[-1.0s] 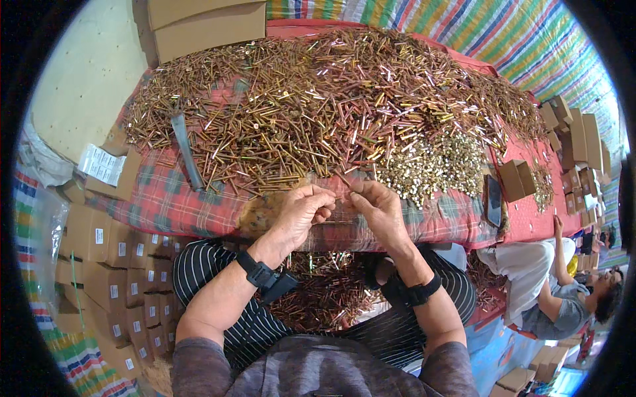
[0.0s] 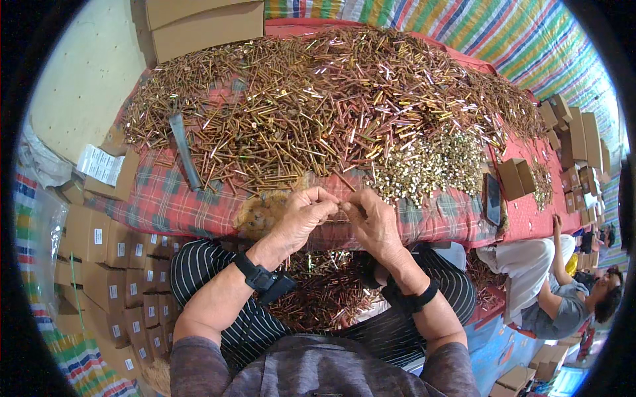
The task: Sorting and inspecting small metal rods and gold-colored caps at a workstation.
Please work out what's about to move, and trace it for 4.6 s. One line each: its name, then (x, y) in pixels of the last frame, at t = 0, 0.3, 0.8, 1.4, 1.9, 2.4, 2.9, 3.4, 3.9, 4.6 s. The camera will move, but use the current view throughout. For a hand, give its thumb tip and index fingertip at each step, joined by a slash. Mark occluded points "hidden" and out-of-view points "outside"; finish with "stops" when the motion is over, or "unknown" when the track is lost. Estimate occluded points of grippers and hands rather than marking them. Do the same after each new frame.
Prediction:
small brass-colored metal rod: hidden hidden (298, 201) (298, 201) (298, 201) (316, 196) (330, 201) (333, 195) (335, 198) (331, 187)
left hand: (337, 206)/(336, 205) (338, 206)/(337, 206) (287, 185)/(288, 177) (281, 184)/(279, 182) (295, 179)/(295, 174) (314, 185)/(315, 182) (333, 191)/(332, 195) (324, 187)/(315, 184) (328, 195)/(330, 193) (327, 191)/(331, 193)
right hand: (349, 201)/(353, 204) (346, 205)/(354, 209) (352, 187)/(356, 183) (348, 198)/(348, 188) (349, 197)/(351, 187) (379, 193)/(381, 189) (382, 193)/(382, 190) (352, 203)/(353, 195) (339, 202)/(341, 195) (376, 180)/(380, 181)

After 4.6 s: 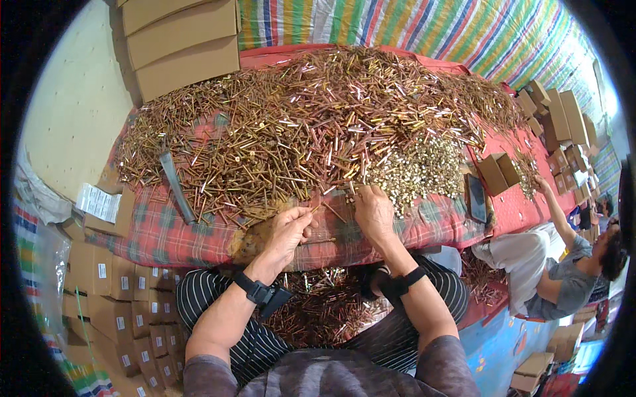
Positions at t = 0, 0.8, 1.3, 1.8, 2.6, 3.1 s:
small brass-colored metal rod: (314, 209) (328, 209) (325, 217) (325, 225) (316, 217) (316, 217)
left hand: (311, 213)/(315, 215) (321, 215)/(325, 209) (315, 225)/(322, 215) (317, 230)/(323, 221) (314, 217)/(318, 214) (313, 218)/(318, 215)
right hand: (357, 197)/(361, 198) (349, 217)/(339, 204) (346, 227)/(337, 215) (343, 231)/(336, 221) (350, 208)/(354, 204) (346, 205)/(347, 203)

